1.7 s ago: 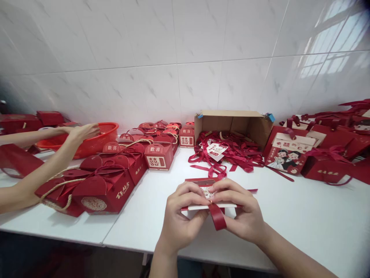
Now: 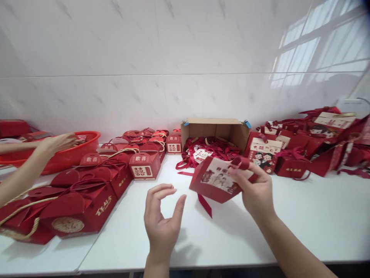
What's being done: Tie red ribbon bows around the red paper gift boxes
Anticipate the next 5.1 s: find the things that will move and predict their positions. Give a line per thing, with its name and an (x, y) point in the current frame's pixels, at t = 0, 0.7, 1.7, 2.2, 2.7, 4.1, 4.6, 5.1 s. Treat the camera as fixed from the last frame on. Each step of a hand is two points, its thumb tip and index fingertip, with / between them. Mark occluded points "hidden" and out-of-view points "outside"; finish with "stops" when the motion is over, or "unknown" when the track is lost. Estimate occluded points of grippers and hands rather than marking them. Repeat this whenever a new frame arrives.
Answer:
red tapered gift box with white picture card: (220, 179) (337, 175) (296, 182) stops
small red gift box with rounded flaps: (144, 166) (144, 166) (144, 166) (144, 166) (143, 169) (166, 191) (169, 195) (169, 195)
red satin ribbon: (204, 203) (204, 203) (204, 203) (204, 203) (204, 203) (202, 178) (186, 172) (201, 192)
white card with red print: (202, 155) (202, 155) (200, 157) (198, 161) (206, 160) stops
left hand: (181, 197)/(176, 191) (190, 198)/(192, 210) (189, 202)/(192, 207) (169, 193)/(167, 189) (129, 199)/(122, 200) (160, 191)/(150, 185) (171, 194)/(150, 176) (165, 191)/(166, 191)
right hand: (230, 172)/(231, 167) (313, 176)/(366, 174) (209, 166)/(205, 159) (193, 168)/(193, 156) (140, 154)/(146, 147) (195, 171)/(192, 173) (189, 172)/(183, 168) (186, 195)/(174, 183)

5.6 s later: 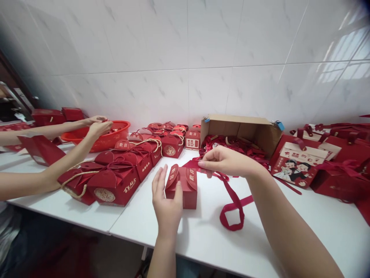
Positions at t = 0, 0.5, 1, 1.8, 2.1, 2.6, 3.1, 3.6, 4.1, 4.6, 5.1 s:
small red gift box with rounded flaps: (183, 187) (184, 189) (190, 193) (200, 204) (200, 203) (198, 204) (198, 204) (201, 203) (202, 205) (203, 207) (203, 204)
red satin ribbon: (230, 193) (233, 198) (219, 209) (220, 222) (221, 221) (222, 217) (234, 156) (222, 173) (216, 191) (215, 194) (196, 184)
left hand: (178, 182)/(167, 166) (179, 184)/(168, 170) (185, 186)/(178, 172) (190, 193)/(195, 178) (189, 193)/(190, 175) (188, 185)/(181, 175) (184, 180)/(179, 178) (181, 179)/(180, 188) (181, 182)/(181, 193) (182, 181)/(183, 195) (142, 184)/(145, 189)
right hand: (200, 167)/(208, 178) (207, 173)/(211, 180) (203, 178)/(214, 179) (200, 187)/(200, 179) (196, 184)/(200, 184) (198, 174)/(200, 179) (279, 108)/(275, 111) (208, 150)/(211, 156) (192, 182)/(194, 187) (192, 184)/(191, 191) (221, 174)/(213, 175)

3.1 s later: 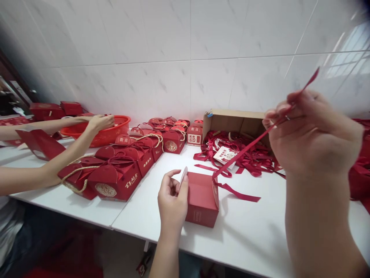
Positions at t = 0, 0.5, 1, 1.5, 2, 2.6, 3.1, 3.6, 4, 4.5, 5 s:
red satin ribbon: (246, 150) (234, 169) (221, 188) (220, 191) (200, 180) (207, 179) (203, 179) (205, 181) (207, 185) (200, 183) (204, 184)
left hand: (187, 176)/(182, 174) (184, 175)/(183, 184) (183, 178)/(184, 189) (185, 176)/(186, 191) (143, 180)/(147, 185) (191, 178)/(188, 183) (186, 183)/(182, 194) (186, 190)/(182, 199) (180, 194)/(175, 200) (172, 193)/(167, 199) (184, 216)/(182, 224)
right hand: (297, 97)/(294, 99) (214, 144)/(216, 151) (195, 177)/(197, 183) (195, 180)/(194, 187) (225, 170)/(217, 171) (229, 184)/(230, 183) (232, 187)/(233, 182) (226, 184)/(228, 188) (221, 181)/(235, 189) (226, 175)/(231, 181) (230, 202)/(230, 210)

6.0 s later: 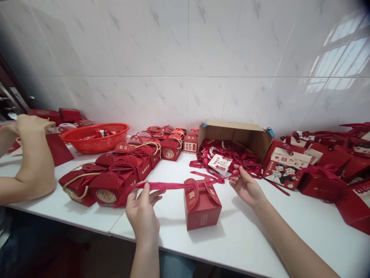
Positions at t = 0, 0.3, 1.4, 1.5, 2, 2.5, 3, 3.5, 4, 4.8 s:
small red gift box with rounded flaps: (202, 205) (202, 205) (202, 205) (202, 205) (208, 219) (208, 222) (211, 222) (210, 217) stops
red satin ribbon: (194, 185) (194, 184) (213, 186) (215, 185) (224, 192) (224, 200) (221, 201) (213, 204) (213, 205) (216, 204)
left hand: (151, 183)/(148, 186) (151, 161)/(156, 159) (208, 132)/(201, 133) (209, 130)/(202, 130) (216, 125)/(207, 128) (224, 144)/(216, 135) (210, 143)/(213, 134) (152, 188)/(160, 171) (206, 201)/(200, 188) (212, 207)/(194, 203)
right hand: (240, 167)/(236, 166) (243, 152)/(236, 152) (250, 123)/(243, 125) (252, 123)/(245, 125) (255, 123)/(248, 124) (233, 142)/(221, 140) (227, 155)/(212, 155) (289, 214)/(294, 225) (223, 224)/(219, 188) (232, 203)/(247, 214)

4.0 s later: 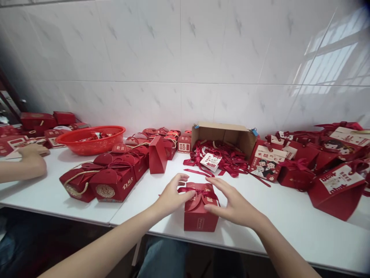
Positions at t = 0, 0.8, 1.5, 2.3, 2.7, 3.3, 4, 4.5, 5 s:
red satin ribbon: (200, 193) (203, 193) (209, 179) (201, 186) (190, 186) (197, 185) (197, 189) (200, 187) (198, 191)
left hand: (195, 190)/(190, 181) (200, 195)/(185, 194) (202, 194)/(200, 179) (189, 188)/(178, 196) (200, 172)/(199, 177) (199, 189)/(199, 185) (193, 187)/(194, 189) (197, 187)/(194, 185) (193, 192)/(196, 192)
right hand: (207, 207)/(206, 179) (216, 191)/(229, 201) (218, 183)/(214, 181) (200, 184)/(201, 188) (197, 191)/(195, 191) (199, 187)/(202, 198) (199, 191)/(197, 192) (197, 187)/(196, 195) (207, 192)/(205, 185)

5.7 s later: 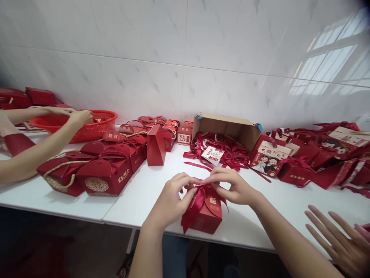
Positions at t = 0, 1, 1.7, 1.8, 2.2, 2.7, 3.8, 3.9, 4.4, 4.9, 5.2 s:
red satin ribbon: (202, 190) (198, 196) (199, 193) (199, 193) (199, 195) (201, 196) (205, 195) (204, 195) (206, 193) (208, 193) (209, 192)
left hand: (195, 188)/(203, 185) (192, 177)/(198, 181) (193, 190)/(192, 191) (196, 189)/(192, 192) (200, 183)/(192, 187) (206, 189)/(200, 194) (206, 192)/(195, 197) (206, 192)/(196, 197) (206, 192)/(202, 196) stops
right hand: (214, 186)/(202, 187) (212, 195)/(197, 201) (214, 195)/(198, 202) (215, 196)/(199, 202) (215, 196)/(199, 204) (216, 194)/(203, 200) (217, 180)/(213, 183) (217, 180)/(214, 183) (216, 181)/(222, 191) (213, 190)/(222, 198) (213, 187)/(225, 194)

